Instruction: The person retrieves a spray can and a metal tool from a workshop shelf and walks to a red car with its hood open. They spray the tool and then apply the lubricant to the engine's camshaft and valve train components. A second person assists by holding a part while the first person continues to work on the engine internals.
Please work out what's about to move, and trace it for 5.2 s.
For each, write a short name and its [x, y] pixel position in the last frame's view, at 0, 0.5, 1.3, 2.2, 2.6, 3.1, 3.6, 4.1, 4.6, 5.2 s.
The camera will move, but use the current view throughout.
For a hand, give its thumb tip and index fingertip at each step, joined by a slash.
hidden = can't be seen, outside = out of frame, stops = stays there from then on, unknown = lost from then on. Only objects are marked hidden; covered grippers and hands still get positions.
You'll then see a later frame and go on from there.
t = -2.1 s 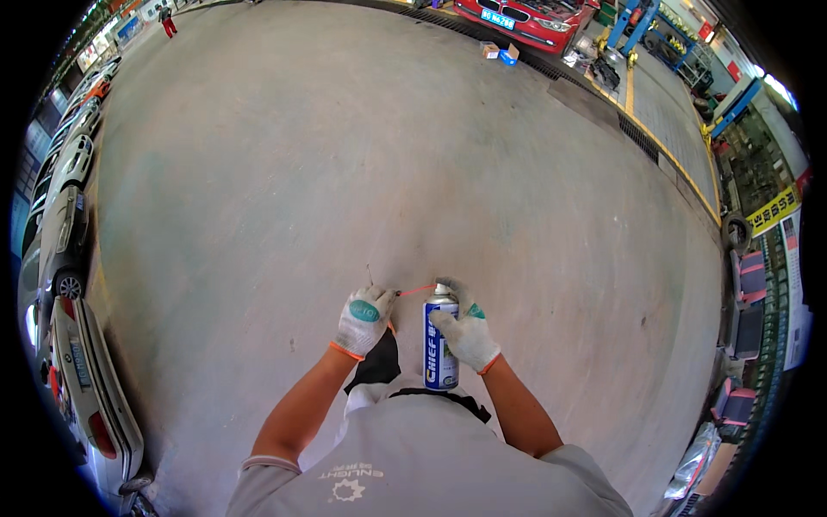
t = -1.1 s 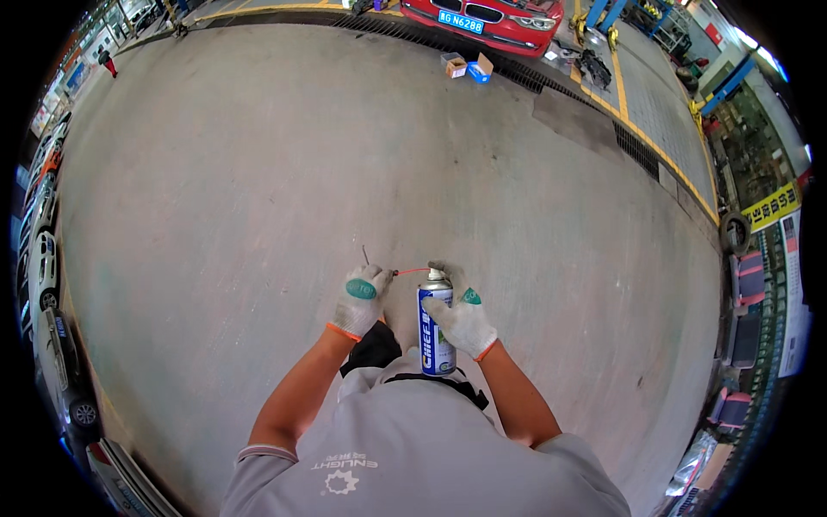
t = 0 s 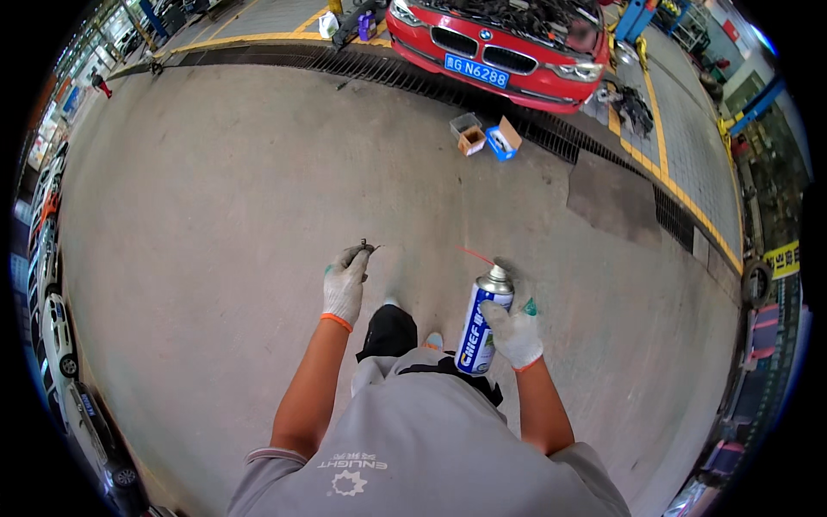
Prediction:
blue and white spray can with red straw: [483, 323] [413, 140] [390, 25] outside outside outside outside outside stops
small metal fitting with thin bent tube: [367, 247] [380, 129] [370, 39] [364, 9] stops
left hand: [366, 252]/[369, 249] [381, 123]/[381, 129] [370, 37]/[368, 42] [362, 9]/[362, 10] [364, 5]/[364, 6] [366, 1]/[365, 1] [365, 3]/[365, 2] stops
right hand: [486, 306]/[499, 266] [406, 128]/[415, 105] [384, 21]/[390, 14] outside outside outside outside outside stops

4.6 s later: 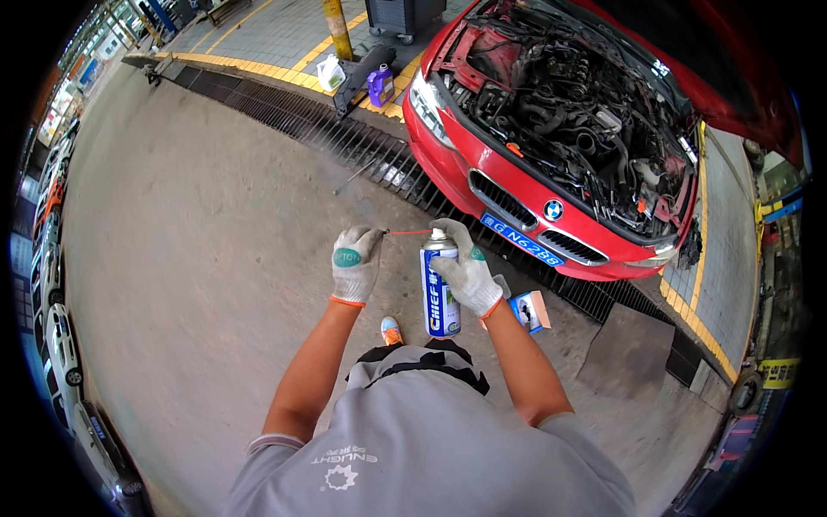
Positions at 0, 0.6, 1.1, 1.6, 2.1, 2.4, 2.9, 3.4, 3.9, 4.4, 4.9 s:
blue and white spray can with red straw: [441, 286] [443, 286] [444, 285] [442, 293] [426, 297] [430, 292] [438, 280] [417, 201] [394, 112] [409, 78] [415, 53]
small metal fitting with thin bent tube: [385, 234] [390, 231] [391, 231] [366, 229] [373, 229] [377, 227] [381, 217] [361, 172] [342, 99] [347, 57] [350, 44]
left hand: [379, 240]/[379, 233] [385, 237]/[385, 231] [386, 238]/[386, 232] [367, 232]/[361, 229] [374, 233]/[371, 229] [376, 232]/[372, 228] [381, 223]/[376, 221] [361, 175]/[359, 177] [341, 98]/[341, 102] [344, 59]/[344, 59] [346, 48]/[347, 46]
right hand: [437, 263]/[439, 226] [440, 261]/[443, 224] [438, 260]/[442, 225] [433, 276]/[443, 240] [413, 284]/[424, 249] [420, 279]/[429, 242] [428, 268]/[436, 230] [410, 187]/[417, 163] [396, 104]/[406, 85] [416, 69]/[428, 58] [429, 47]/[443, 35]

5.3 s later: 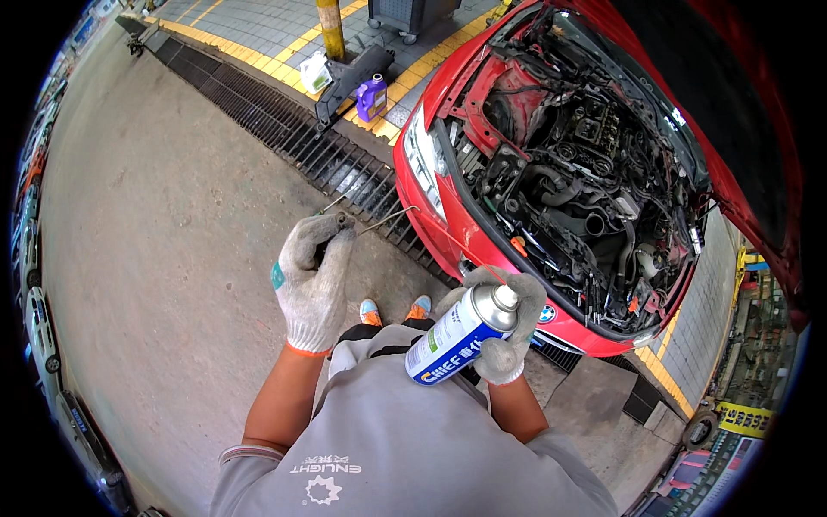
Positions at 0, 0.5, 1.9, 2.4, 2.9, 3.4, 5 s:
blue and white spray can with red straw: [460, 335] [459, 335] [459, 329] [482, 352] [494, 378] [493, 388] [487, 378]
small metal fitting with thin bent tube: [349, 224] [344, 221] [354, 221] [364, 263] [370, 321] [345, 317] [372, 246]
left hand: [342, 238]/[344, 226] [339, 235]/[338, 225] [345, 236]/[346, 225] [355, 284]/[355, 270] [350, 336]/[359, 325] [330, 327]/[338, 315] [364, 258]/[370, 263]
right hand: [484, 349]/[504, 272] [484, 355]/[505, 272] [469, 329]/[487, 267] [532, 361]/[537, 277] [552, 387]/[556, 322] [531, 392]/[543, 330] [518, 382]/[534, 305]

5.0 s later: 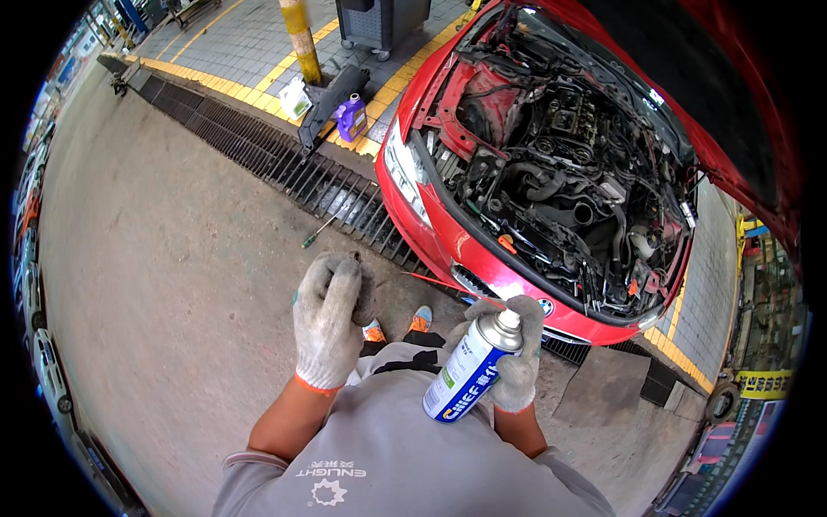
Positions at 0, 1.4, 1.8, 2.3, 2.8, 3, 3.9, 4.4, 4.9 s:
blue and white spray can with red straw: [473, 367] [480, 357] [479, 354] [476, 354] [475, 353] [475, 353] [470, 349] [461, 340] [459, 345]
small metal fitting with thin bent tube: [355, 258] [372, 298] [370, 297] [366, 294] [364, 294] [360, 292] [363, 277] [374, 252] [377, 252]
left hand: [349, 269]/[356, 274] [371, 313]/[368, 300] [372, 311]/[365, 296] [355, 305]/[360, 295] [349, 304]/[357, 294] [345, 302]/[353, 293] [347, 290]/[359, 276] [359, 265]/[365, 258] [361, 266]/[368, 260]
right hand: [501, 367]/[511, 296] [551, 357]/[523, 298] [549, 357]/[521, 297] [545, 357]/[521, 296] [544, 357]/[519, 297] [545, 357]/[520, 295] [525, 332]/[508, 278] [494, 328]/[496, 258] [495, 325]/[493, 269]

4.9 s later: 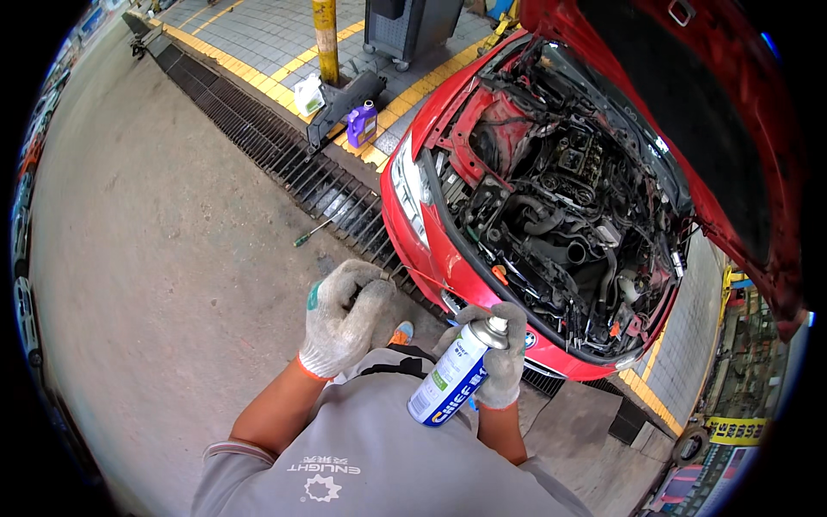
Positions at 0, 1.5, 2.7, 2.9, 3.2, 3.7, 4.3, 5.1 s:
blue and white spray can with red straw: [456, 372] [452, 383] [454, 380] [456, 376] [464, 369] [466, 359] [469, 360] [523, 348]
small metal fitting with thin bent tube: [390, 277] [391, 285] [391, 281] [378, 273] [343, 262] [338, 245] [331, 252] [250, 232]
left hand: [374, 288]/[380, 282] [376, 297]/[382, 290] [373, 292]/[381, 284] [360, 282]/[369, 280] [337, 266]/[342, 265] [329, 246]/[339, 258] [325, 251]/[334, 271] [248, 228]/[248, 239]
right hand: [493, 359]/[495, 305] [488, 356]/[494, 315] [489, 361]/[493, 310] [477, 357]/[486, 311] [465, 354]/[469, 306] [451, 345]/[465, 299] [451, 353]/[463, 303] [538, 328]/[556, 307]

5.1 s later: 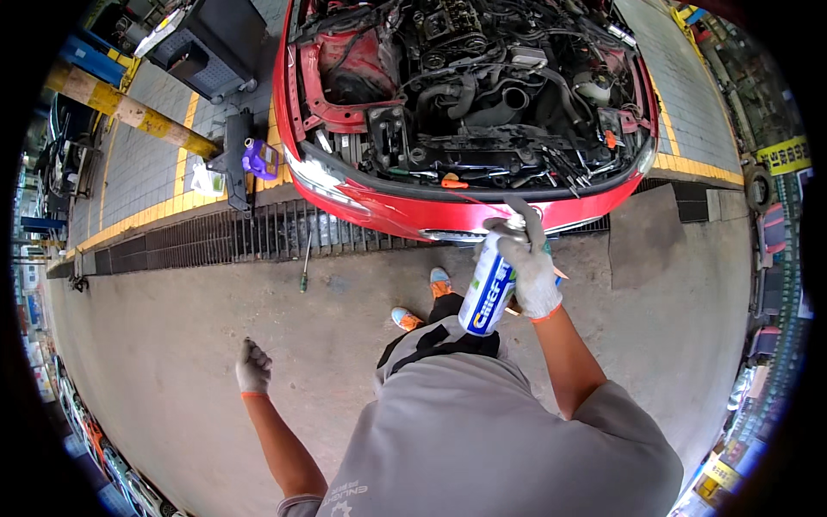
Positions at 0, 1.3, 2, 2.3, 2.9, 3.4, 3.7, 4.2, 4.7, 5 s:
blue and white spray can with red straw: [491, 284] [255, 141] [265, 116] [270, 128] [253, 128] stops
small metal fitting with thin bent tube: [248, 341] hidden hidden hidden [168, 244] [171, 165] [167, 191] [186, 213] [210, 276] [241, 260]
left hand: [244, 341]/[251, 347] [293, 385]/[299, 388] [238, 343]/[240, 349] [201, 311]/[200, 313] [165, 243]/[165, 245] [159, 163]/[166, 164] [151, 190]/[159, 190] [176, 214]/[186, 213] [203, 281]/[200, 273] [235, 263]/[231, 256]
right hand: [500, 244]/[507, 201] [263, 114]/[272, 99] [263, 122]/[279, 107] [270, 136]/[278, 126] [239, 136]/[247, 137] [173, 165]/[171, 167] [170, 197]/[172, 190] [263, 281]/[259, 278] [325, 352]/[331, 337] [298, 320]/[311, 300]

